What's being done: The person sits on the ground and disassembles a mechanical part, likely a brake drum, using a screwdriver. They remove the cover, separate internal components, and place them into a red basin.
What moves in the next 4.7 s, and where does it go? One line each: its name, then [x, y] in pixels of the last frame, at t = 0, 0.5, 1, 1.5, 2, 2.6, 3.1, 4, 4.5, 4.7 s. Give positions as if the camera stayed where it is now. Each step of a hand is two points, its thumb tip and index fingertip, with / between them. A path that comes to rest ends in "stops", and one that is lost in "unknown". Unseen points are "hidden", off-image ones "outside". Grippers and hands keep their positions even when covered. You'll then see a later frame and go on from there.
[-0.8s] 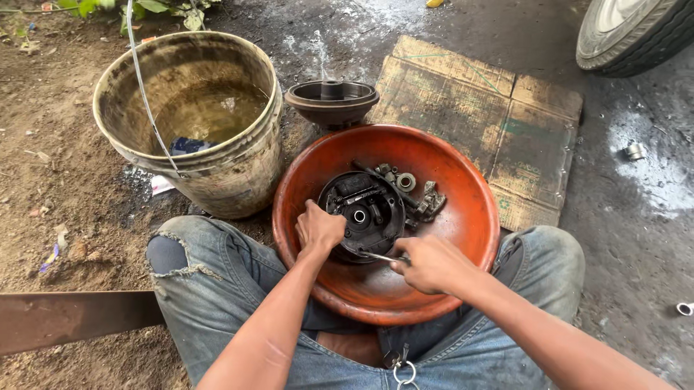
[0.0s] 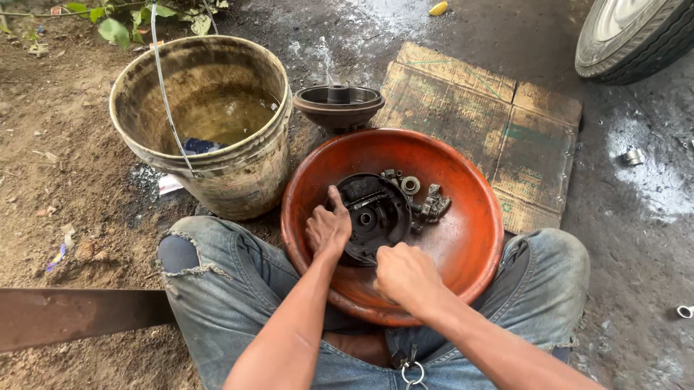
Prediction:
black round brake plate assembly: [368, 219] [368, 219] [372, 215] [376, 213] [371, 219] [363, 210] [363, 211] [363, 205] [375, 219] [377, 221]
green-handled screwdriver: [384, 265] [385, 267] [388, 263] [377, 249] [405, 268] [382, 258] [373, 262] [375, 261] [377, 246] [413, 250]
right hand: [380, 278]/[389, 268] [388, 278]/[390, 271] [390, 273]/[394, 266] [392, 268]/[377, 255] [410, 269]/[416, 251] [383, 257]/[394, 259] [374, 270]/[382, 268] [381, 280]/[379, 268] [382, 261]/[386, 262] [413, 256]/[418, 250]

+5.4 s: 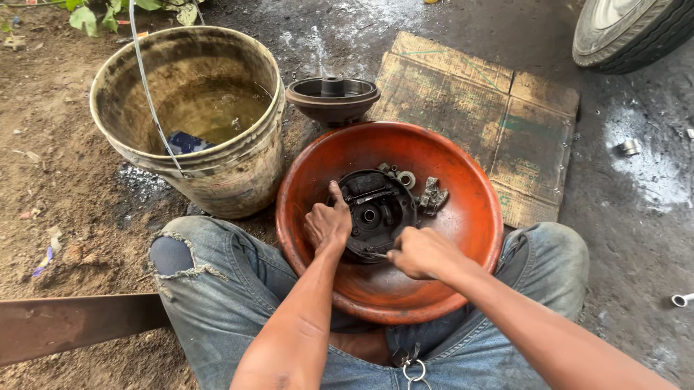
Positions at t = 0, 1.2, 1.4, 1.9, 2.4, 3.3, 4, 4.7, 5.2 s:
green-handled screwdriver: [393, 257] [378, 264] [385, 256] [385, 255] [400, 264] [431, 197] [418, 194] stops
left hand: [335, 181]/[332, 215] [327, 187]/[328, 208] [327, 187]/[329, 209] [326, 183]/[328, 205] [331, 192]/[328, 214] [369, 207]/[352, 197] [367, 228]/[373, 217] [380, 229]/[383, 225] [379, 223]/[383, 218]
right hand: [390, 256]/[400, 255] [387, 278]/[391, 268] [391, 267]/[392, 259] [391, 265]/[402, 270] [396, 270]/[412, 275] [424, 213]/[442, 201] [403, 211]/[411, 204] stops

